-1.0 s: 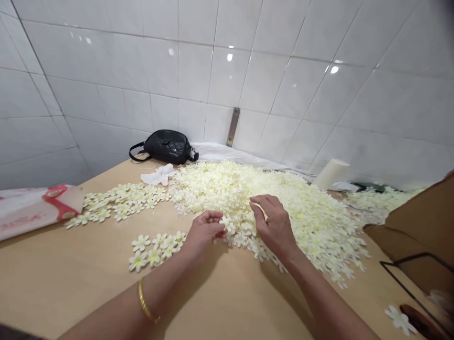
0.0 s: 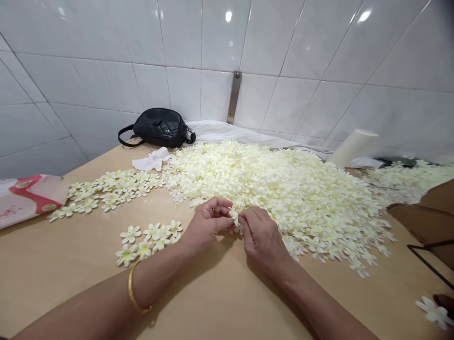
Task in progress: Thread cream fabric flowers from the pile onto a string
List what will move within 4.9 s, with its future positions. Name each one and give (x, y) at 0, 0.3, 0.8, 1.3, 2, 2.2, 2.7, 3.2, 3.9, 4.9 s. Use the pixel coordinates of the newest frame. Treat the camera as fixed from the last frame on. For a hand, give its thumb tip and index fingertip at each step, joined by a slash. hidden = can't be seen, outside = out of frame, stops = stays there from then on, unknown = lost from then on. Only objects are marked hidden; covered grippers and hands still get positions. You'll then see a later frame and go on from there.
left hand: (236, 223)/(231, 209) (235, 220)/(231, 207) (231, 218)/(233, 211) (231, 218)/(228, 209) (236, 220)/(233, 210) (234, 218)/(231, 210) (232, 223)/(232, 215) (228, 217)/(230, 211) (228, 218)/(227, 214) (231, 220)/(227, 204)
right hand: (244, 222)/(240, 230) (245, 217)/(244, 226) (280, 191)/(276, 199) (268, 192)/(260, 190) (245, 222)/(236, 227) (243, 220)/(239, 228) (241, 218)/(240, 227) (290, 176)/(284, 183) (286, 206)/(280, 206) (278, 193)/(272, 198)

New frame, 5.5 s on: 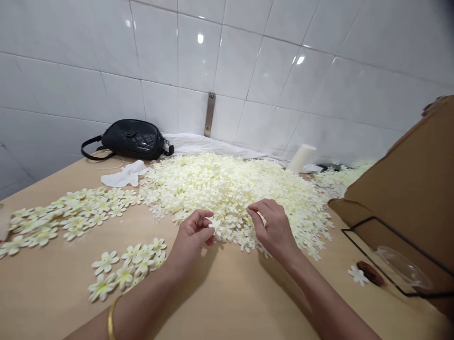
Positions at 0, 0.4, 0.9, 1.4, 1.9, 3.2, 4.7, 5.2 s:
left hand: (218, 227)/(215, 217) (219, 232)/(215, 216) (221, 233)/(216, 217) (218, 227)/(215, 217) (218, 230)/(217, 217) (219, 224)/(218, 232) (218, 229)/(216, 222) (217, 226)/(213, 222)
right hand: (253, 211)/(250, 215) (224, 229)/(216, 235) (229, 232)/(220, 236) (227, 230)/(220, 236) (228, 227)/(224, 238) (261, 201)/(255, 208) (253, 182)/(247, 181) (224, 231)/(214, 236)

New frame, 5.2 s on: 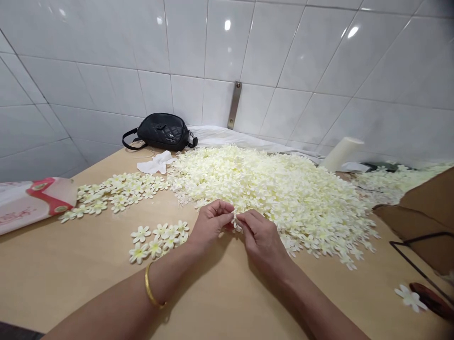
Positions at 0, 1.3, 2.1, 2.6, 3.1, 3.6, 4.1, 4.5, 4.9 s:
small bunch of cream fabric flowers: (236, 217) (239, 218) (243, 219) (239, 222) (238, 216) (242, 220) (245, 222) stops
left hand: (237, 216)/(233, 212) (239, 220)/(233, 225) (244, 228)/(238, 230) (240, 221)/(232, 227) (243, 219)/(237, 225) (246, 223)/(244, 229) (248, 222)/(249, 231) stops
right hand: (243, 222)/(233, 226) (249, 217)/(242, 217) (265, 205)/(262, 211) (291, 160)/(285, 166) (270, 194)/(262, 189) (250, 225)/(240, 225) (253, 223)/(244, 225) (253, 227)/(243, 234) (252, 227)/(244, 232)

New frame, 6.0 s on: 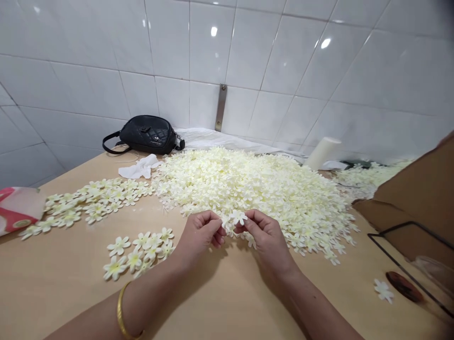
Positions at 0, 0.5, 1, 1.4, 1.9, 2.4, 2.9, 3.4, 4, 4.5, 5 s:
right hand: (242, 218)/(240, 225) (272, 202)/(266, 204) (268, 170)/(259, 165) (236, 224)/(226, 228) (235, 228)/(226, 238) (236, 225)/(229, 236) (233, 228)/(222, 235) (234, 225)/(227, 234) (237, 224)/(230, 230) (239, 224)/(230, 223) (235, 231)/(224, 235)

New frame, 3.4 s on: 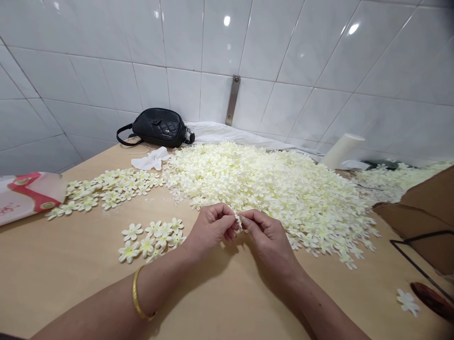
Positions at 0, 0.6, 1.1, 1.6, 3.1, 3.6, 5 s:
small bunch of cream fabric flowers: (238, 219) (240, 220) (237, 216) (236, 218) (236, 216) (233, 209) (237, 217)
right hand: (245, 219)/(238, 227) (248, 218)/(240, 223) (251, 218)/(241, 216) (246, 224)/(234, 228) (273, 194)/(269, 201) (241, 216)/(235, 212) (276, 164)/(270, 165)

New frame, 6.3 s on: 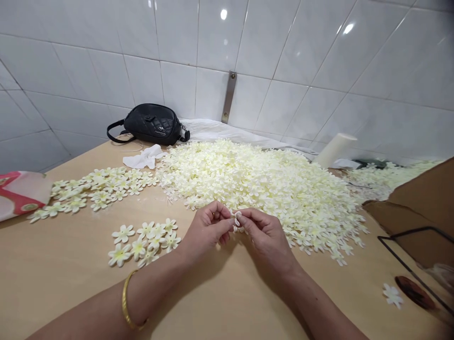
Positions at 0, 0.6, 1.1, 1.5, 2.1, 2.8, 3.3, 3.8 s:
left hand: (238, 221)/(230, 222) (234, 217)/(227, 224) (233, 214)/(229, 226) (238, 216)/(234, 226) (239, 225)/(236, 221) (237, 221)/(234, 223) (236, 212)/(237, 226) (240, 222)/(236, 231)
right hand: (242, 217)/(233, 225) (240, 220)/(237, 220) (247, 216)/(248, 227) (246, 227)/(237, 229) (246, 220)/(242, 228) (251, 224)/(244, 219) (247, 223)/(237, 223) (245, 223)/(235, 228)

